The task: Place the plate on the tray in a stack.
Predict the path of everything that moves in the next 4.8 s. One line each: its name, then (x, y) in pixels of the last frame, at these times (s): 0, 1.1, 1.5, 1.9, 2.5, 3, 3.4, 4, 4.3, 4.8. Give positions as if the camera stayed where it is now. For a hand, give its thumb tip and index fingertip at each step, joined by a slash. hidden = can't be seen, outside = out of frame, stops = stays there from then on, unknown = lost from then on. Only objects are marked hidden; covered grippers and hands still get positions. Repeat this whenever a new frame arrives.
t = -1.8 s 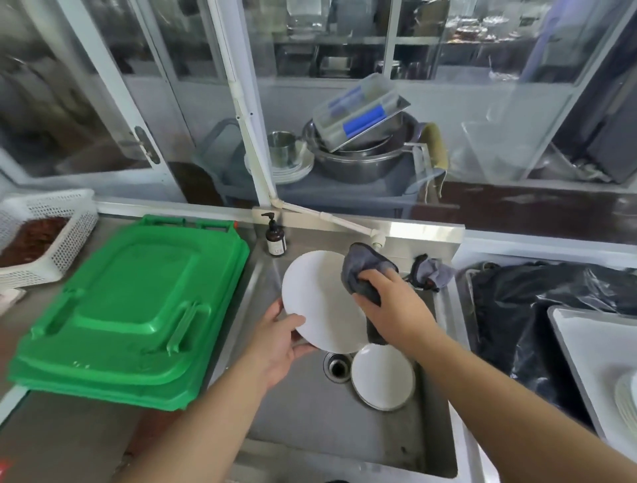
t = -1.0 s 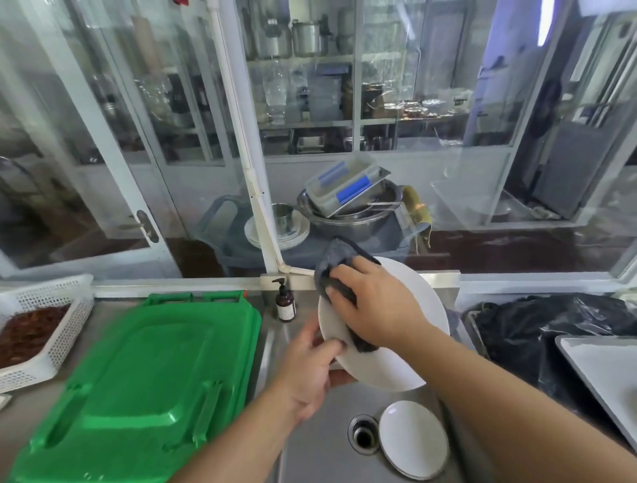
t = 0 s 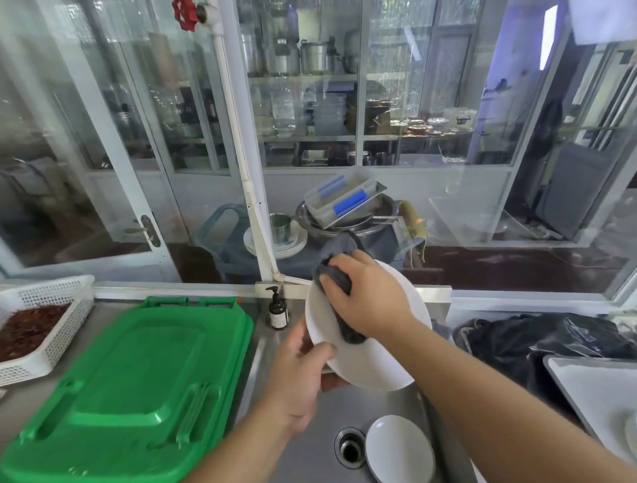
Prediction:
white round plate: (368, 324) (350, 310) (340, 270) (346, 287) (345, 272) (347, 287) (348, 279) (353, 296) (352, 292) (376, 316)
dark grey cloth: (339, 282) (403, 280) (391, 298) (403, 298) (398, 294) (408, 293) (407, 290) (414, 302) (408, 297) (368, 284)
left hand: (336, 350)/(336, 309) (312, 284)/(318, 291) (308, 271)/(311, 268) (310, 277)/(316, 279) (314, 279)/(320, 273) (314, 275)/(317, 273) (311, 275)/(319, 271) (316, 303)/(327, 296) (325, 308)/(335, 296) (341, 338)/(352, 326)
right hand: (324, 275)/(329, 272) (382, 265)/(390, 247) (387, 268)/(394, 269) (390, 275)/(398, 273) (392, 268)/(404, 265) (394, 274)/(405, 264) (395, 264)/(407, 255) (400, 283)/(415, 270) (393, 290)/(399, 279) (356, 284)/(357, 266)

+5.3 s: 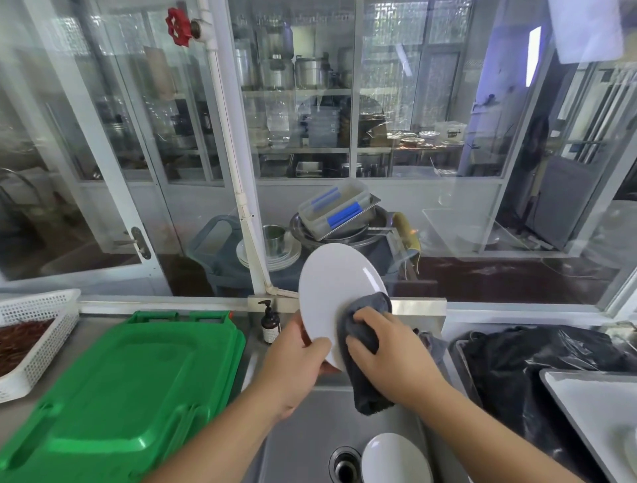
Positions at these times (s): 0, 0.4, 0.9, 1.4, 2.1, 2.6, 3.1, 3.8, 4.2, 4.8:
white round plate: (345, 309) (357, 318) (367, 310) (376, 306) (346, 311) (357, 334) (352, 327) (357, 350) (348, 313) (350, 321)
dark grey cloth: (365, 347) (378, 320) (384, 344) (411, 353) (413, 346) (376, 277) (372, 274) (403, 306) (406, 320) (414, 305)
left hand: (324, 346)/(330, 315) (338, 345)/(343, 327) (330, 343)/(351, 299) (316, 311)/(308, 299) (313, 316)/(314, 299) (337, 332)/(344, 307) (331, 328)/(336, 304) (334, 319)/(342, 317) (332, 296)/(337, 287) (316, 297)/(327, 296)
right hand: (351, 339)/(351, 322) (374, 286)/(379, 277) (388, 283)/(358, 302) (423, 304)/(384, 296) (410, 304)/(395, 320) (367, 273)/(365, 261) (366, 261)/(364, 256) (378, 277)/(382, 276) (398, 285)/(394, 285) (398, 273)/(399, 271)

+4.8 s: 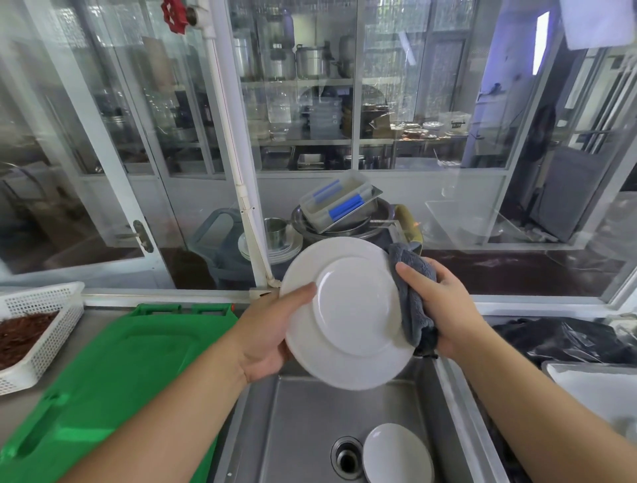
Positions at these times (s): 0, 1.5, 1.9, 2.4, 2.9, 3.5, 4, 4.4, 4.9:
white round plate: (349, 313) (355, 291) (360, 308) (345, 302) (346, 303) (353, 314) (350, 282) (359, 294) (382, 312)
dark grey cloth: (414, 297) (401, 328) (420, 299) (392, 298) (372, 277) (366, 284) (371, 321) (377, 357) (406, 381)
left hand: (315, 289)/(326, 287) (348, 305)/(353, 290) (330, 287)/(341, 283) (323, 291)/(333, 285) (327, 291)/(332, 283) (336, 308)/(344, 308) (341, 319)/(342, 317) (323, 340)/(359, 302) (362, 322)/(365, 295)
right hand: (398, 265)/(399, 263) (406, 285)/(405, 289) (411, 264)/(410, 267) (383, 292)/(387, 283) (365, 265)/(362, 250) (357, 276)/(355, 260) (375, 278)/(362, 275) (404, 272)/(357, 280) (432, 302)/(381, 311)

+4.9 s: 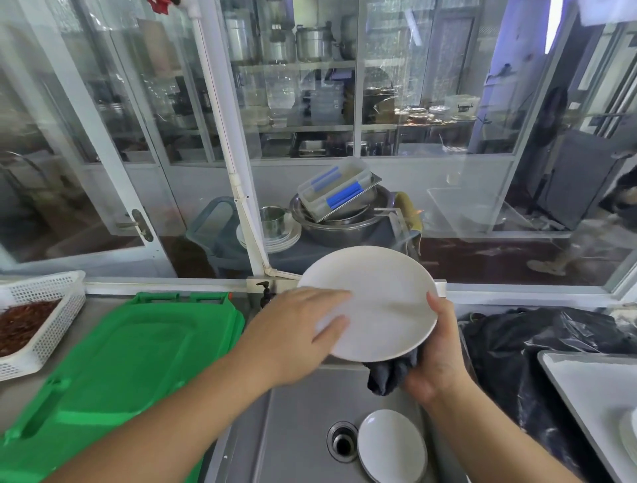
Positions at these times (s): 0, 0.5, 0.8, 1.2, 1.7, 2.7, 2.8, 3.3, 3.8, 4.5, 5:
white round plate: (367, 304) (396, 325) (422, 346) (525, 443) outside outside outside outside outside outside outside
dark grey cloth: (390, 372) (439, 395) (483, 423) outside hidden hidden hidden outside outside outside outside
left hand: (345, 314)/(351, 286) (331, 314)/(346, 311) (359, 324)/(369, 318) (451, 377)/(462, 377) outside outside outside outside outside outside outside
right hand: (418, 294)/(369, 302) (452, 304)/(404, 313) (480, 345)/(453, 347) outside outside unknown

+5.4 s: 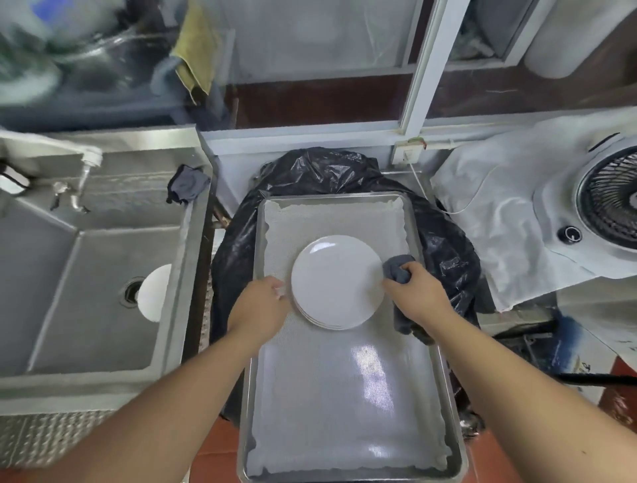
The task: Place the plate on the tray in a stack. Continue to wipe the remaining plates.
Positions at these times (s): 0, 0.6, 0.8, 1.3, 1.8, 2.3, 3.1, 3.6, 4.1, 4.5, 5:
dark grey cloth: (403, 291) (247, 349) (127, 385) outside outside (74, 305) (146, 306) (167, 303) (164, 305) (158, 305) (106, 305)
white round plate: (155, 293) (155, 293) (155, 293) (155, 293) (155, 293) (155, 293) (155, 293) (155, 293) (161, 288) (139, 287) (59, 282)
left hand: (282, 293)/(281, 283) (130, 408)/(138, 383) outside/(18, 449) outside outside outside (97, 297)/(100, 301) (138, 295)/(138, 297) (141, 296)/(144, 296) (122, 298)/(131, 297) (62, 297)/(72, 285)
right hand: (387, 281)/(396, 278) (231, 357)/(234, 339) (123, 412)/(135, 377) outside outside (62, 311)/(85, 294) (133, 310)/(154, 304) (154, 311)/(168, 306) (153, 313)/(165, 309) (145, 312)/(161, 308) (97, 306)/(111, 299)

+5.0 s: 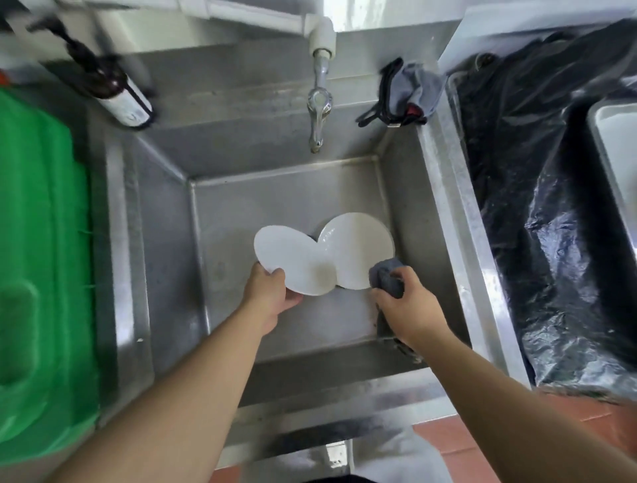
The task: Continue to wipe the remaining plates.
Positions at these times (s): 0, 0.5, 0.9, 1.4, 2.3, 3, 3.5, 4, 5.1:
dark grey cloth: (388, 284) (372, 290) (371, 115) (294, 248) hidden hidden hidden hidden hidden
white round plate: (295, 260) (262, 274) (306, 250) (280, 144) hidden hidden hidden hidden hidden
left hand: (281, 277)/(282, 258) (228, 305)/(227, 269) (243, 310)/(212, 237) (206, 267)/(177, 116) unknown
right hand: (378, 287)/(386, 274) (348, 256)/(357, 243) (362, 149)/(341, 79) (255, 292)/(213, 231) unknown

